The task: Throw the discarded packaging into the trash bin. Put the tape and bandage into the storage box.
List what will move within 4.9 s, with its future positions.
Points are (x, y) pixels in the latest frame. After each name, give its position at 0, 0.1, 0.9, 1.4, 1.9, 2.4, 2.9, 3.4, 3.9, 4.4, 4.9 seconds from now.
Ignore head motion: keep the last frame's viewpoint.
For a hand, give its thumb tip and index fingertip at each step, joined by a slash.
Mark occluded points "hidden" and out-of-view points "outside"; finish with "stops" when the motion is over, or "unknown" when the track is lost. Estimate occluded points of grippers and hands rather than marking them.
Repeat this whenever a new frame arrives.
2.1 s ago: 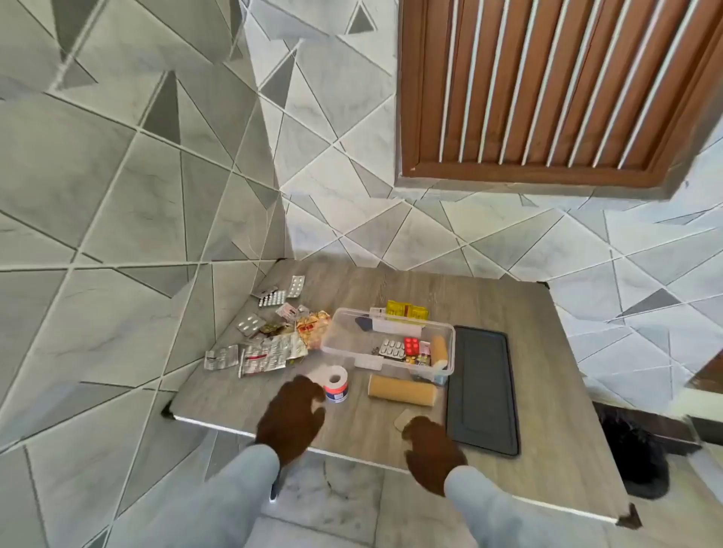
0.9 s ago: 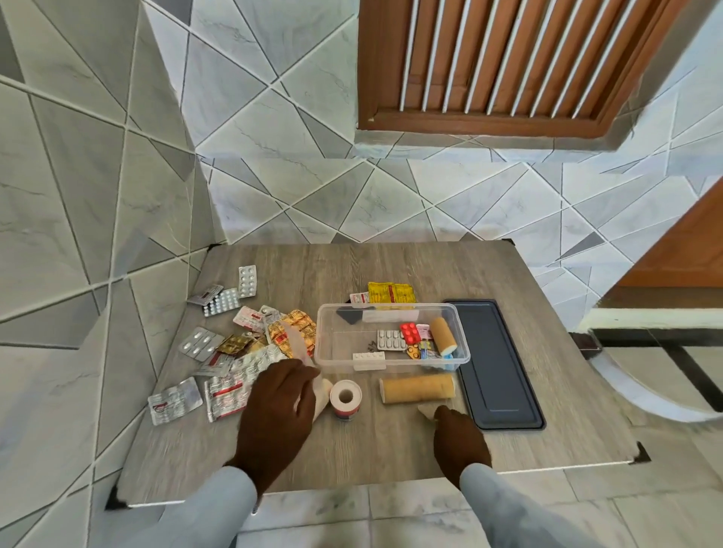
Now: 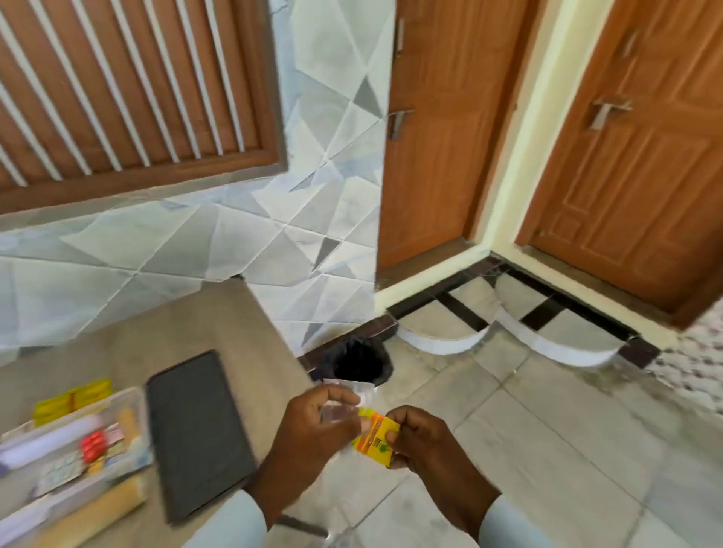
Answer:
clear plastic wrapper: (348, 398) (383, 380) (405, 297) (369, 296) (360, 344) (352, 357) hidden hidden hidden hidden hidden
small yellow paper wrapper: (376, 436) (408, 416) (412, 305) (376, 312) (370, 365) (363, 372) (356, 378) (356, 378) hidden hidden hidden
left hand: (367, 425)/(358, 404) (403, 407)/(391, 382) (397, 287)/(403, 272) (364, 303)/(366, 300) (360, 340)/(360, 347) (347, 357)/(341, 361) (326, 274)/(327, 271) (260, 211)/(264, 205) outside/(3, 337) outside outside
right hand: (386, 432)/(381, 436) (422, 412)/(415, 416) (416, 291)/(419, 289) (378, 295)/(389, 289) (372, 349)/(373, 346) (363, 356)/(365, 356) (334, 276)/(332, 273) (297, 197)/(290, 183) (161, 269)/(139, 237) outside (48, 547)/(37, 525)

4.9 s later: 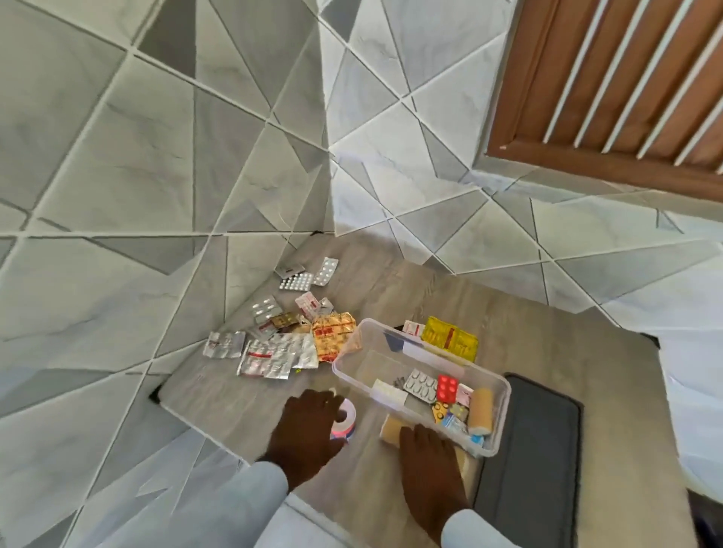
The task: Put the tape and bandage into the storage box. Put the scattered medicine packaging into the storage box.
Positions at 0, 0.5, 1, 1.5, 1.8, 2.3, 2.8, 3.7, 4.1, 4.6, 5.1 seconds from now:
white tape roll with red and blue label: (342, 419) (343, 407) (371, 360) (373, 371) (375, 371) (377, 374) (384, 388) (386, 390) (378, 385) stops
long tan bandage roll: (420, 443) (403, 462) (427, 359) (402, 359) (396, 354) (385, 353) stops
small cream gauze roll: (318, 404) (318, 404) (318, 404) (318, 404) (318, 404) (318, 404) (323, 399) (370, 362) (366, 372) (358, 367) (351, 362)
left hand: (347, 468)/(341, 421) (335, 425)/(355, 385) (381, 343)/(374, 331) (356, 355)/(359, 353) (372, 355)/(383, 341) (351, 333)/(353, 338) (318, 403)/(326, 371) (371, 361)/(374, 336) (362, 355)/(365, 342) (351, 356)/(360, 346) (294, 297)/(299, 291)
right hand: (405, 454)/(405, 424) (372, 505)/(385, 455) (413, 361)/(425, 344) (394, 358)/(399, 349) (392, 357)/(393, 343) (369, 380)/(380, 354) (390, 389)/(391, 372) (394, 371)/(394, 365) (395, 375)/(406, 372) (381, 380)/(390, 370) (388, 336)/(380, 326)

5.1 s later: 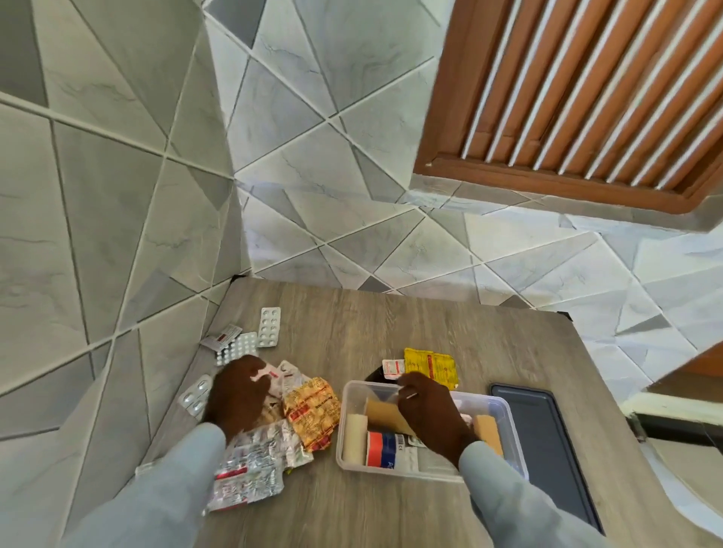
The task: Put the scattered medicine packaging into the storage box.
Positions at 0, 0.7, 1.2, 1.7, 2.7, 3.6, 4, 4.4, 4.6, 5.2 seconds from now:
large silver medicine strips with red stripe: (251, 470) (251, 470) (231, 469) (235, 436) (458, 432) (471, 439) (477, 439) (475, 433) (475, 434) (472, 443)
small silver medicine strip: (177, 471) (189, 466) (192, 462) (174, 463) (218, 449) (438, 443) (452, 447) (458, 457) stops
left hand: (265, 379)/(269, 369) (184, 480)/(190, 421) (198, 462)/(197, 421) (172, 451)/(186, 426) (221, 452)/(212, 419) (428, 428)/(433, 402) (444, 421)/(454, 399) (453, 426)/(462, 399) (450, 409)/(452, 394) (435, 436)/(444, 406)
right hand: (404, 399)/(393, 391) (257, 467)/(253, 410) (259, 443)/(258, 415) (264, 415)/(261, 404) (480, 428)/(472, 405) (495, 426)/(483, 405) (501, 418)/(493, 413) (491, 431)/(478, 403) (487, 425)/(480, 411) (496, 426)/(478, 412)

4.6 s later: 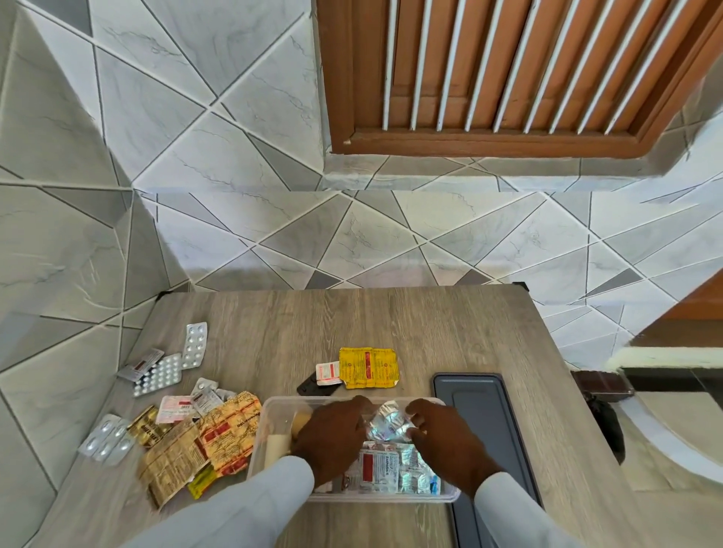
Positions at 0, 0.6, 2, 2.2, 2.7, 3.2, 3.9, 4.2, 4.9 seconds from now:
large silver medicine strips with red stripe: (393, 441) (390, 451) (393, 471) (385, 459) (385, 459) (385, 459) (385, 459) (385, 459) hidden
orange and red foil medicine strip: (230, 431) (230, 431) (230, 431) (230, 431) (219, 435) (223, 437) (274, 379) (419, 386) (417, 440)
tan gold foil medicine strip: (173, 463) (173, 463) (173, 463) (173, 463) (178, 458) (171, 465) (162, 427) (326, 432) (380, 469)
left hand: (366, 416)/(372, 397) (352, 448)/(364, 411) (384, 453)/(380, 427) (338, 415)/(340, 396) (175, 470)/(168, 413) (160, 463)/(173, 428) (144, 412)/(165, 399) (312, 409)/(337, 405) (365, 429)/(389, 406)
right hand: (408, 427)/(403, 412) (420, 426)/(404, 412) (404, 463)/(400, 430) (379, 414)/(381, 394) (222, 433)/(217, 381) (218, 431)/(205, 386) (292, 368)/(276, 351) (436, 377)/(428, 359) (439, 417)/(426, 411)

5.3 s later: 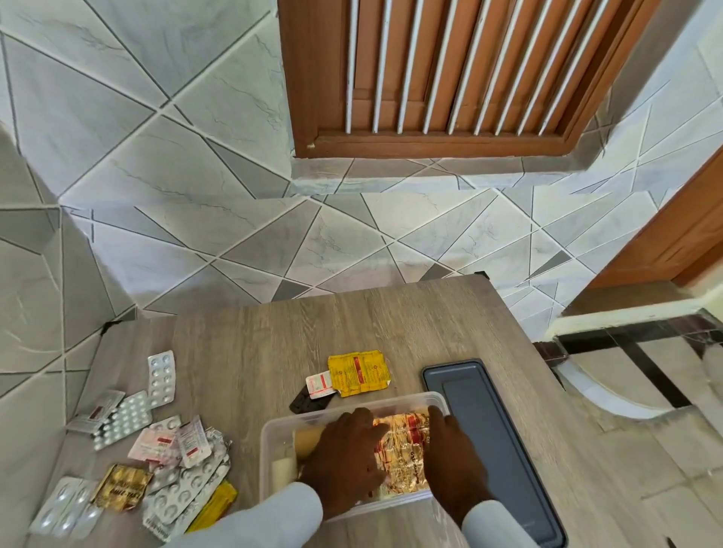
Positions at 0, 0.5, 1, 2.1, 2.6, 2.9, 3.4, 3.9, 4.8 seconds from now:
tan gold foil medicine strip: (390, 470) (383, 470) (375, 469) stops
stack of silver blister packs: (184, 494) (184, 494) (184, 494) (178, 500) (181, 508) (180, 511) (293, 440) (321, 444) (309, 449)
left hand: (390, 464)/(388, 416) (391, 461)/(395, 424) (368, 447)/(373, 422) (159, 494)/(139, 491) (162, 526)/(150, 495) (164, 515)/(146, 485) (275, 451)/(270, 420) (280, 482)/(291, 429) (275, 442)/(286, 423)
right hand: (428, 445)/(426, 409) (408, 455)/(405, 430) (405, 438)/(399, 422) (186, 475)/(225, 443) (201, 484)/(215, 465) (201, 493)/(208, 462) (326, 419)/(322, 400) (345, 438)/(350, 412) (344, 454)/(333, 416)

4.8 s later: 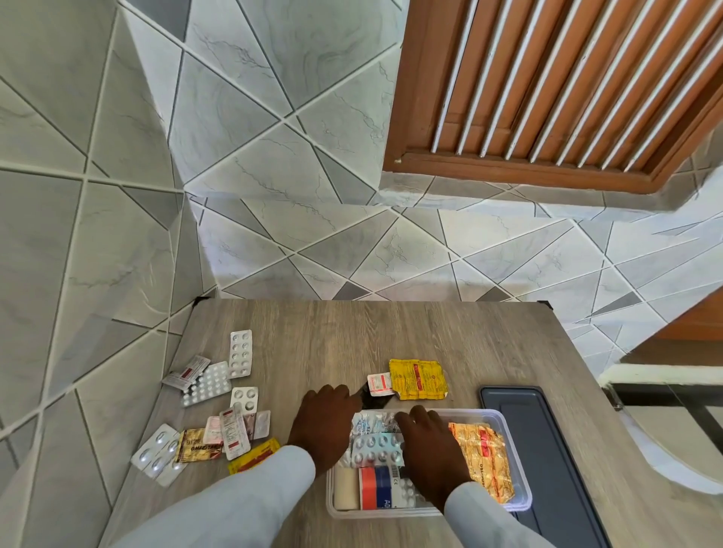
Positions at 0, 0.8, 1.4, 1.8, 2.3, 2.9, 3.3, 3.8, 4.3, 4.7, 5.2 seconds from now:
yellow blister strip: (418, 379) (418, 379) (418, 379) (418, 379) (411, 377) (410, 379) (435, 343) (489, 458) (487, 449) (480, 430) (460, 434)
white and red medicine strip: (380, 384) (380, 384) (380, 384) (380, 384) (380, 384) (386, 379) (387, 339) (447, 420) (466, 457) (451, 473) (444, 481)
dark brown blister pack: (371, 397) (371, 397) (371, 397) (371, 397) (371, 397) (386, 403) (382, 370) (442, 462) (438, 459) (429, 439) (420, 446)
left hand: (344, 428)/(355, 412) (346, 396)/(359, 399) (347, 461)/(352, 450) (352, 476)/(357, 463) (369, 388)/(354, 366) (393, 389)/(377, 382) (377, 351)/(381, 351) (427, 434)/(442, 418) (425, 431)/(440, 422) (418, 407)/(429, 410) (403, 421)/(405, 415)
right hand: (405, 452)/(397, 414) (414, 405)/(409, 402) (400, 468)/(400, 450) (379, 448)/(382, 433) (421, 385)/(421, 351) (416, 384)/(423, 362) (456, 338)/(453, 336) (508, 469)/(508, 464) (483, 462)/(491, 453) (448, 496)/(461, 458) (451, 443)/(464, 443)

